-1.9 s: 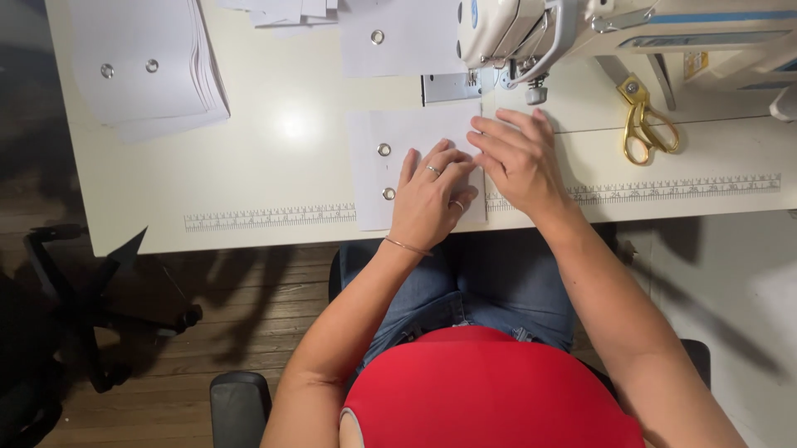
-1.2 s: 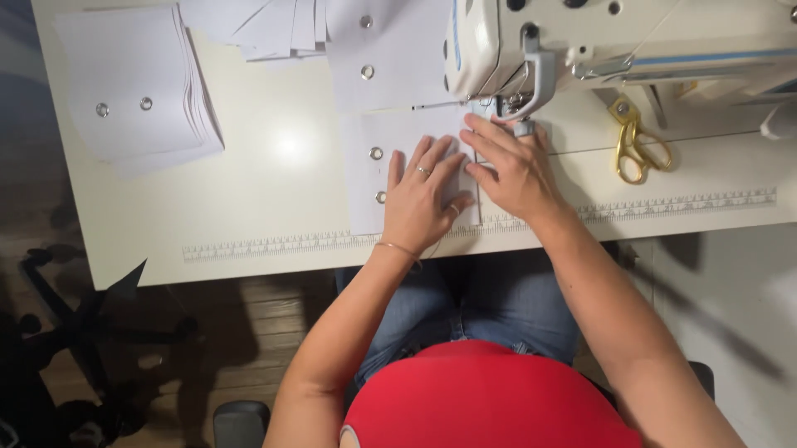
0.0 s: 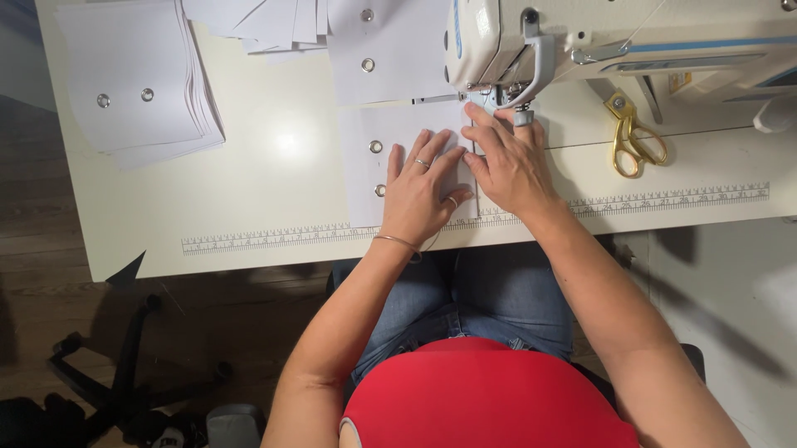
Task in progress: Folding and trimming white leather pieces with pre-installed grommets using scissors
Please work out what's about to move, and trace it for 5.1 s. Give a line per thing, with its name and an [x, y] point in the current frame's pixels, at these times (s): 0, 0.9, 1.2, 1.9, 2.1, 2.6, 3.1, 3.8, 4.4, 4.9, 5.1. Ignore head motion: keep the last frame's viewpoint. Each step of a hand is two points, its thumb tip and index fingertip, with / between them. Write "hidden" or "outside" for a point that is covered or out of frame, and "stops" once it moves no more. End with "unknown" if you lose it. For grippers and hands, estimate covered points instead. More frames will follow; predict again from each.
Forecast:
white leather piece with two grommets: [411, 163] [410, 153] [410, 146] [408, 139] [407, 134] [405, 116] [403, 97] [398, 62] [391, 37] [393, 21] [393, 21]
white leather piece with two grommets: [392, 42] [390, 39] [391, 33] [388, 37] [388, 33] [386, 25] [384, 11] hidden hidden outside outside
left hand: [468, 196]/[462, 149] [468, 185]/[458, 142] [385, 201]/[380, 173] [367, 194]/[369, 176] [363, 188]/[368, 169] [360, 169]/[365, 149] [360, 150]/[364, 129] [355, 118]/[360, 96] [326, 121]/[355, 71] outside outside
right hand: [466, 153]/[467, 131] [467, 169]/[465, 144] [482, 190]/[472, 177] [501, 189]/[472, 185] [502, 183]/[472, 178] [497, 163]/[467, 160] [495, 145]/[467, 141] [489, 114]/[463, 106] [494, 113]/[470, 99] [526, 161]/[517, 157] [527, 162]/[517, 158]

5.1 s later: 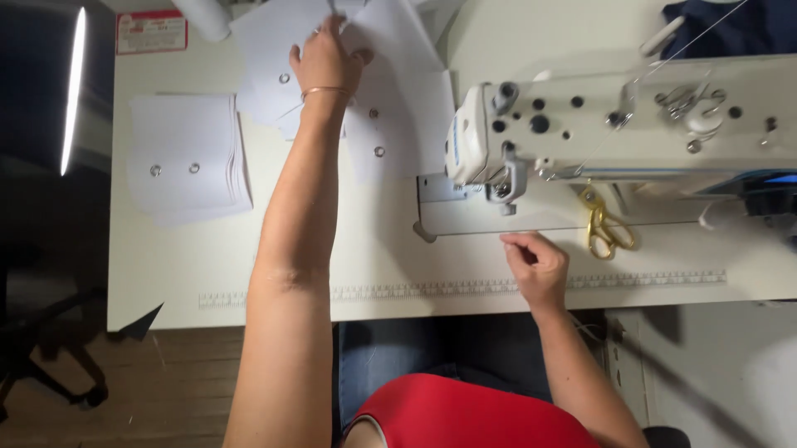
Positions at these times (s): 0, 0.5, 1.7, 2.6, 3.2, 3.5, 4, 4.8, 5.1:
gold-handled scissors: [599, 218] [599, 218] [588, 216] [584, 242] [416, 268] [408, 266] [464, 260] [521, 286] [525, 295]
white leather piece with two grommets: [405, 124] [401, 220] [417, 266] [375, 293] [374, 288] [372, 291] [425, 292] [475, 296] [475, 296]
white leather piece with two grommets: [386, 40] [304, 214] [221, 282] [221, 282] [221, 282] [221, 282] [272, 286] [356, 303] [367, 304]
white leather piece with two grommets: hidden [368, 87] [366, 133] [385, 188] stops
left hand: [361, 55]/[342, 22] [284, 223]/[277, 230] [412, 199]/[413, 195] [364, 238]/[365, 243] [373, 238]/[375, 238] [374, 239]/[375, 241] [426, 246]/[430, 230] [403, 298]/[409, 260] [396, 277]/[391, 266]
right hand: [510, 243]/[502, 239] [505, 241]/[500, 236] [588, 252]/[584, 238] [584, 282]/[592, 262] [423, 299]/[421, 268] [411, 296]/[413, 264] [468, 300]/[471, 269] [515, 326]/[519, 301] [517, 333]/[524, 309]

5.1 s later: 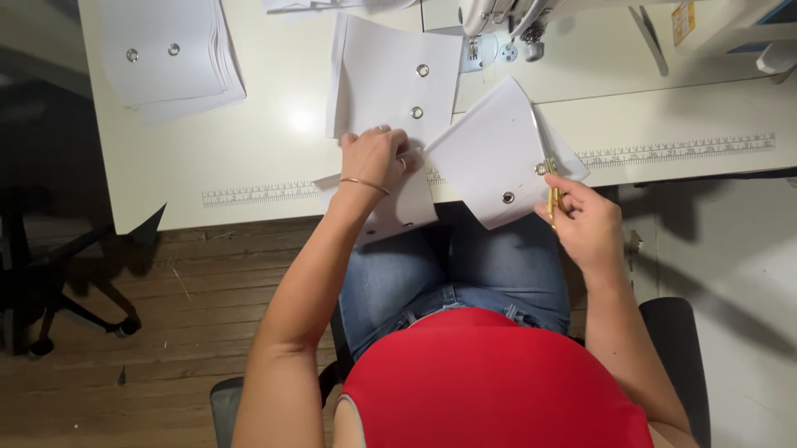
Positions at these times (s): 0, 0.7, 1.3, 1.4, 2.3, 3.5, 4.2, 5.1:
gold-handled scissors: [549, 171] [460, 186] [419, 153] [422, 153] [493, 107] [364, 217] [338, 186] [539, 164]
white leather piece with two grommets: [380, 199] [388, 186] [385, 184] [386, 184] [438, 166] [374, 166] [372, 161] [509, 140]
left hand: [408, 166]/[403, 156] [402, 139]/[397, 138] [394, 136]/[394, 136] [393, 135]/[392, 134] [464, 138]/[467, 124] [273, 138]/[308, 137] [273, 132]/[298, 127] [441, 121]/[440, 117]
right hand: [541, 209]/[549, 183] [481, 212]/[470, 188] [427, 180]/[428, 154] [427, 184]/[431, 150] [481, 159]/[509, 135] [388, 236]/[379, 210] [354, 220]/[349, 184] [529, 226]/[545, 170]

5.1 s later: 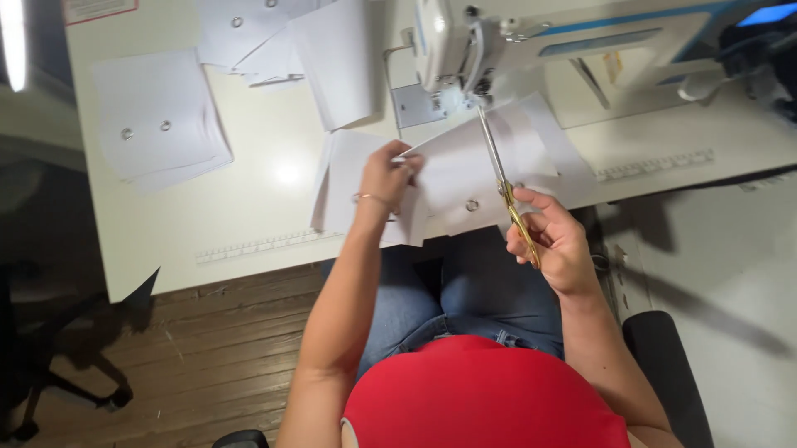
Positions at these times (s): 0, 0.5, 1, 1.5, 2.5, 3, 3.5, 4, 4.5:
gold-handled scissors: [507, 190] [540, 206] [475, 206] [408, 197] [322, 181] [350, 209] [530, 162] [520, 184] [471, 237]
white leather piece with two grommets: [479, 171] [548, 158] stops
white leather piece with two grommets: [364, 187] [364, 187] [381, 182] [368, 203] [333, 224] [151, 236] [367, 206] stops
left hand: [418, 159]/[416, 155] [487, 153]/[476, 146] [322, 199]/[299, 184] [289, 222]/[283, 206] [267, 242]/[263, 236] [183, 271]/[172, 261] [407, 244]/[417, 224] [430, 228]/[411, 210] [407, 236]/[406, 220]
right hand: [505, 247]/[513, 195] [529, 245]/[538, 212] [482, 247]/[481, 210] [425, 233]/[417, 198] [337, 200]/[336, 179] [381, 221]/[370, 202] [530, 198]/[539, 171] [531, 204]/[526, 179] [496, 249]/[484, 234]

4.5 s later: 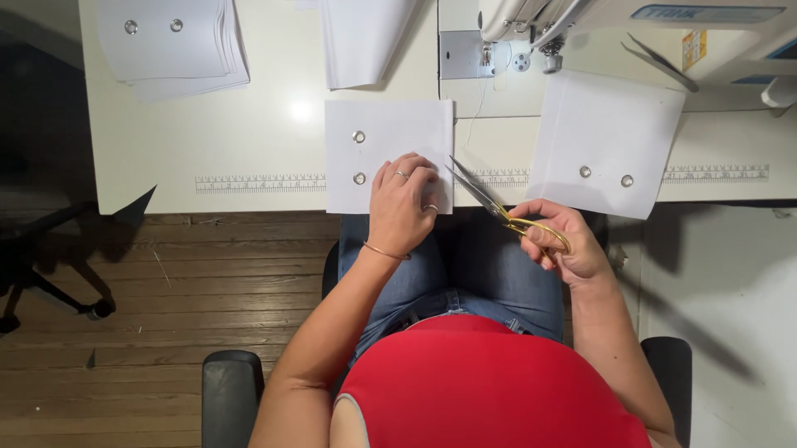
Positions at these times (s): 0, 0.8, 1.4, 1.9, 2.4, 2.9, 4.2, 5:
gold-handled scissors: [502, 214] [492, 207] [471, 182] [621, 135] [631, 114] stops
white leather piece with two grommets: [389, 157] [389, 153] [393, 157] [396, 153] [398, 156] [394, 156] [431, 113] [431, 113]
left hand: [430, 201]/[433, 184] [441, 180]/[431, 181] [433, 179]/[425, 196] [289, 169]/[257, 137] [465, 106]/[468, 95] [444, 72]/[446, 30] [488, 110]/[476, 86] [485, 80]/[473, 31]
right hand: [527, 232]/[515, 214] [527, 223]/[503, 207] [506, 195]/[484, 183] [596, 174]/[620, 157] [618, 122]/[625, 101] [511, 99]/[506, 69] [495, 113]/[493, 68] [496, 108]/[492, 71]

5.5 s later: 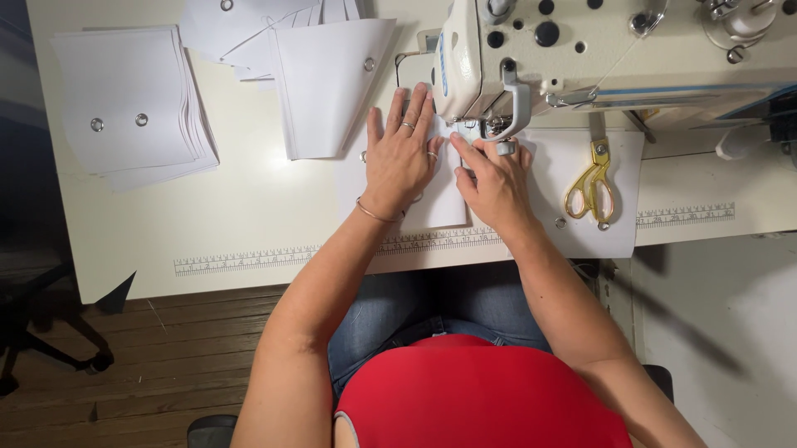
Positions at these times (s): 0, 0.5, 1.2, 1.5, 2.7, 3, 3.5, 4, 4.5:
gold-handled scissors: [595, 169] [595, 169] [595, 169] [595, 169] [596, 163] [597, 164] [563, 186] [474, 213] [469, 215]
white leather piece with two grommets: [401, 172] [402, 159] [400, 138] [398, 123] [399, 50] [399, 68] [390, 166] [399, 197] [320, 210]
left hand: [439, 137]/[429, 96] [435, 156]/[439, 116] [438, 184]/[446, 175] [433, 173]/[442, 165] [425, 53]/[399, 7] [422, 61]/[395, 27] [354, 114]/[346, 126] [348, 173]/[344, 174] [258, 178]/[259, 181]
right hand: [459, 173]/[452, 139] [469, 193]/[455, 175] [479, 194]/[458, 176] [471, 183]/[454, 166] [573, 205]/[576, 186] [578, 205]/[603, 169] [557, 229]/[563, 188] [500, 234]/[484, 217] [486, 234]/[475, 216]

